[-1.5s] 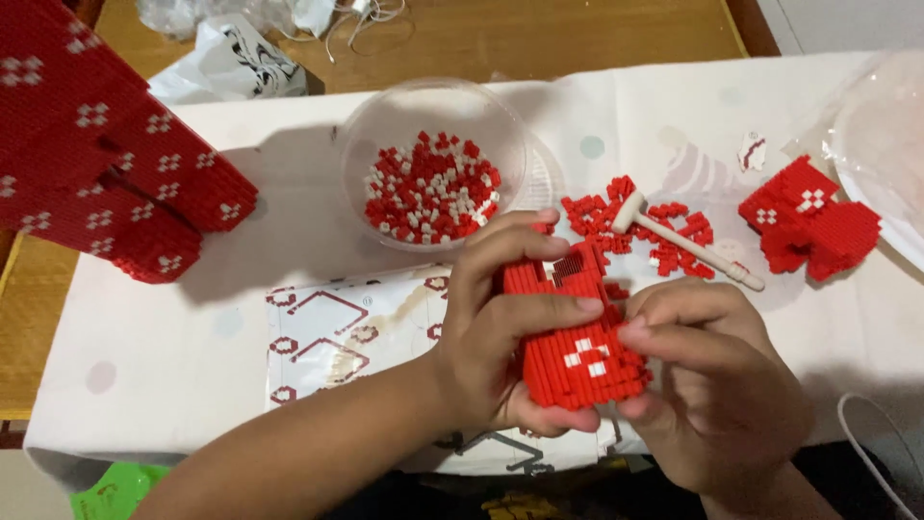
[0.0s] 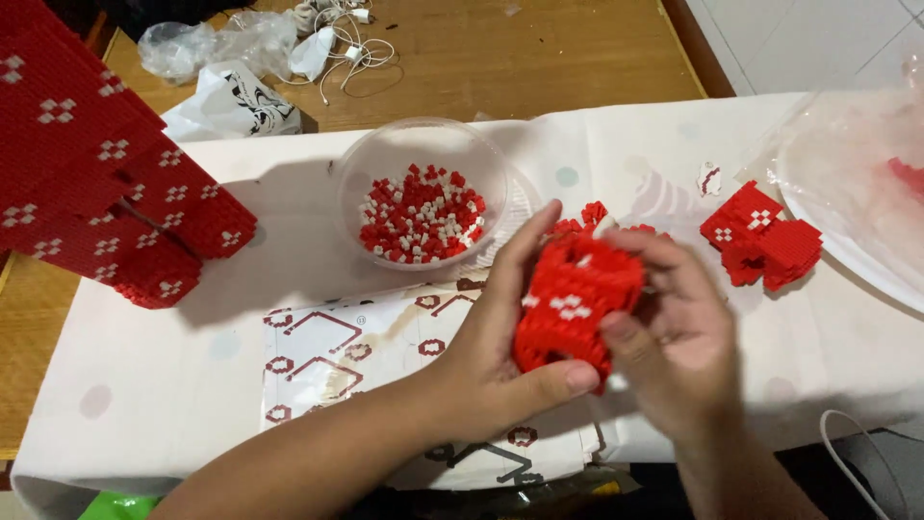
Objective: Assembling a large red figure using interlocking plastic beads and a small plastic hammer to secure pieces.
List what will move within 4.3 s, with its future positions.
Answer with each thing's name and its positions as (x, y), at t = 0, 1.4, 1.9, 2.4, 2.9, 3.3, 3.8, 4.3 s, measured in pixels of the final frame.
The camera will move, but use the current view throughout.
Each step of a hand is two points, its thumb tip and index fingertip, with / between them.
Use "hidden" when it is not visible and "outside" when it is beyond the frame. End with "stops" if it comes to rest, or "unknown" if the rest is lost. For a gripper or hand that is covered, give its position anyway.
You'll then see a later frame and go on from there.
hollow red bead block piece: (577, 306) (526, 304) (508, 305) (515, 301) (516, 304) (579, 296) (611, 315) (606, 312)
left hand: (583, 372)/(556, 212) (488, 275)/(553, 243) (463, 259)/(550, 250) (472, 264)/(554, 250) (481, 279)/(545, 244) (578, 391)/(553, 217) (596, 393)/(584, 249) (600, 399)/(575, 229)
right hand: (611, 318)/(614, 239) (522, 392)/(602, 256) (547, 314)/(571, 263) (559, 320)/(587, 249) (569, 315)/(574, 270) (583, 372)/(629, 235) (598, 381)/(655, 251) (588, 401)/(643, 252)

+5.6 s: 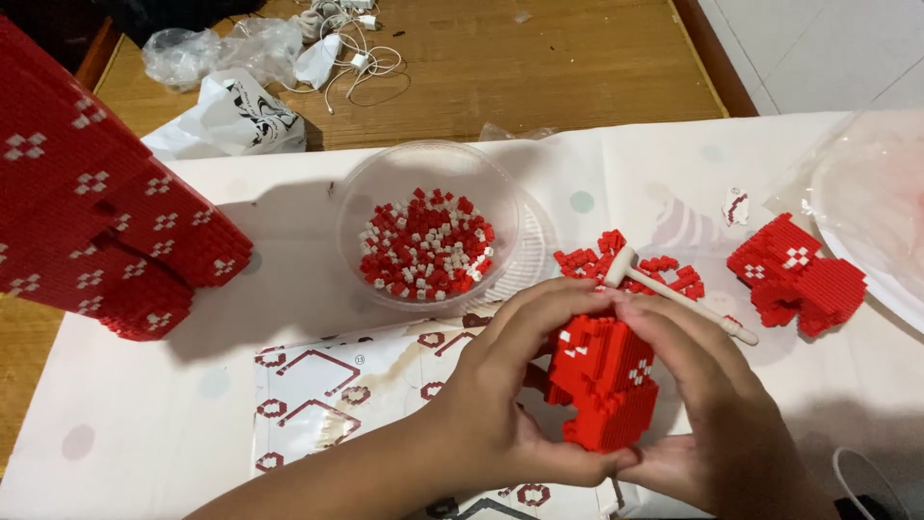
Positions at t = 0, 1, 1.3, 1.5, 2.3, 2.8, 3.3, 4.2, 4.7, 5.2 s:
hollow red bead block piece: (602, 376) (602, 381) (585, 387) (579, 391) (564, 367) (563, 370) (556, 374) (567, 336) (562, 336) (562, 347)
small white plastic hammer: (674, 296) (674, 296) (674, 296) (674, 296) (674, 296) (674, 296) (674, 296) (678, 296) (749, 295) (760, 243)
left hand: (623, 474)/(601, 297) (589, 415)/(574, 266) (596, 428)/(609, 359) (595, 423)/(608, 360) (590, 393)/(582, 336) (562, 376)/(581, 306) (559, 362)/(579, 306) (588, 368)/(575, 302) (589, 370)/(573, 296) (589, 383)/(569, 323)
right hand: (583, 445)/(633, 314) (612, 477)/(657, 325) (587, 451)/(622, 324) (641, 499)/(628, 324) (569, 368)/(560, 315) (593, 358)/(576, 327) (589, 357)/(558, 328) (703, 330)/(707, 304) (759, 364)/(768, 352) (812, 304)/(784, 297)

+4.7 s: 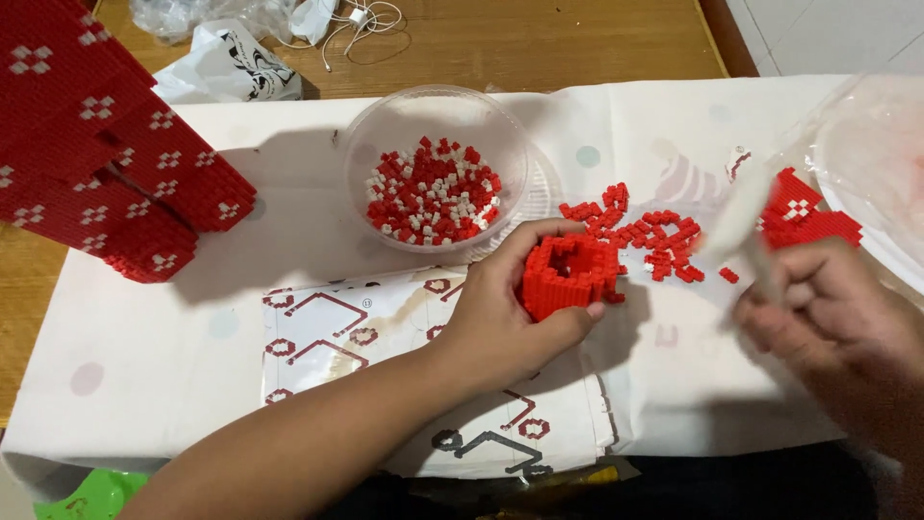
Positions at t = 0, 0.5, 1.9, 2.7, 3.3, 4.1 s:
hollow red bead block piece: (570, 277) (570, 287) (583, 296) (555, 302) (535, 305) (535, 313)
small white plastic hammer: (751, 246) (762, 204) hidden (730, 243) (711, 255) (711, 255)
left hand: (596, 308)/(582, 240) (596, 320)/(577, 265) (603, 333)/(593, 278) (530, 280)/(599, 251) (495, 310)/(561, 240) (511, 337)/(575, 261)
right hand: (756, 311)/(766, 300) (808, 263)/(781, 257) unknown

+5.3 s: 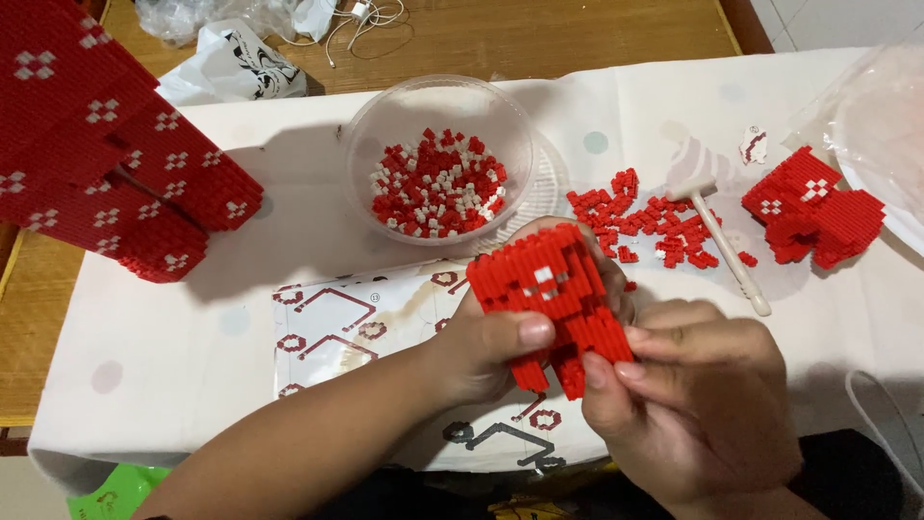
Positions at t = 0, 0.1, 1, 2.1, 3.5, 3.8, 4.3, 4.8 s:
hollow red bead block piece: (549, 303) (548, 301) (637, 320) (674, 286) (593, 289) (586, 279) (581, 279) (587, 284)
small white plastic hammer: (720, 240) (720, 240) (720, 240) (720, 240) (832, 222) (763, 275) (724, 317) (738, 325)
left hand: (546, 327)/(594, 254) (528, 303)/(595, 254) (640, 390)/(633, 253) (631, 342)/(610, 209) (588, 301)/(606, 244) (623, 349)/(608, 243) (623, 344)/(600, 246) (625, 341)/(606, 249)
right hand: (595, 361)/(626, 373) (574, 395)/(634, 328) (671, 406)/(706, 265) (653, 387)/(758, 284) (810, 294)/(778, 284) (840, 307)/(781, 315) (812, 354)/(762, 342) (768, 347)/(730, 325)

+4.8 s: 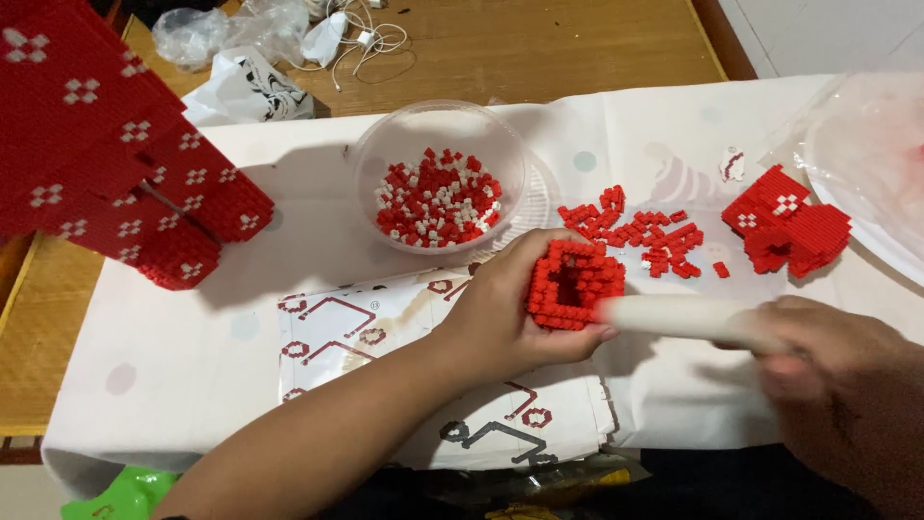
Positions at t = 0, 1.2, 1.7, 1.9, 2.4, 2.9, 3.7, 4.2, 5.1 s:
hollow red bead block piece: (575, 285) (585, 301) (583, 299) (583, 298) (573, 285) (573, 277) (572, 283) (581, 285) (551, 261)
hollow red bead block piece: (785, 222) (785, 222) (785, 222) (785, 222) (785, 222) (785, 222) (785, 222) (797, 209) (642, 268)
small white plastic hammer: (715, 324) (715, 272) (694, 287) (702, 281) (690, 300) (701, 323) (769, 201) (731, 212) (731, 212)
left hand: (609, 336)/(591, 253) (615, 359)/(605, 257) (611, 356)/(594, 259) (612, 354)/(596, 260) (607, 338)/(587, 252) (605, 331)/(585, 247) (607, 336)/(586, 247) (623, 336)/(597, 262) (602, 304)/(566, 237)
right hand: (742, 343)/(709, 325) (755, 329)/(749, 348) (792, 326)/(750, 343) (799, 338)/(754, 342) (774, 345)/(739, 350) (769, 366)/(738, 362) (808, 266)/(767, 284) (754, 242)/(806, 210) (612, 319)/(633, 237)

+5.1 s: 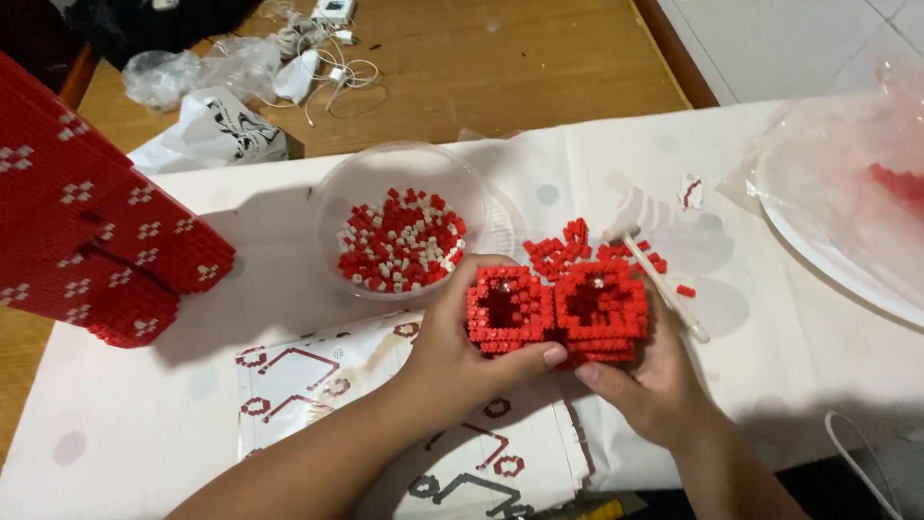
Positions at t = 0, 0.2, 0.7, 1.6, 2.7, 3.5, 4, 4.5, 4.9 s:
hollow red bead block piece: (508, 308) (514, 306) (522, 315) (522, 319) (525, 319) (514, 331) (517, 333) stops
hollow red bead block piece: (601, 309) (602, 308) (606, 318) (600, 320) (606, 319) (612, 335) (618, 332) (621, 329) (614, 330)
left hand: (559, 352)/(523, 281) (558, 358)/(531, 275) (529, 315)/(537, 266) (529, 312)/(541, 281) (525, 323)/(537, 273) (559, 384)/(528, 280) (565, 388)/(532, 284) stops
right hand: (577, 359)/(595, 274) (582, 354)/(598, 271) (640, 321)/(597, 272) (628, 319)/(595, 273) (623, 329)/(612, 263) (607, 378)/(634, 266) (614, 377)/(647, 271) (616, 376)/(644, 271) (603, 370)/(635, 262)

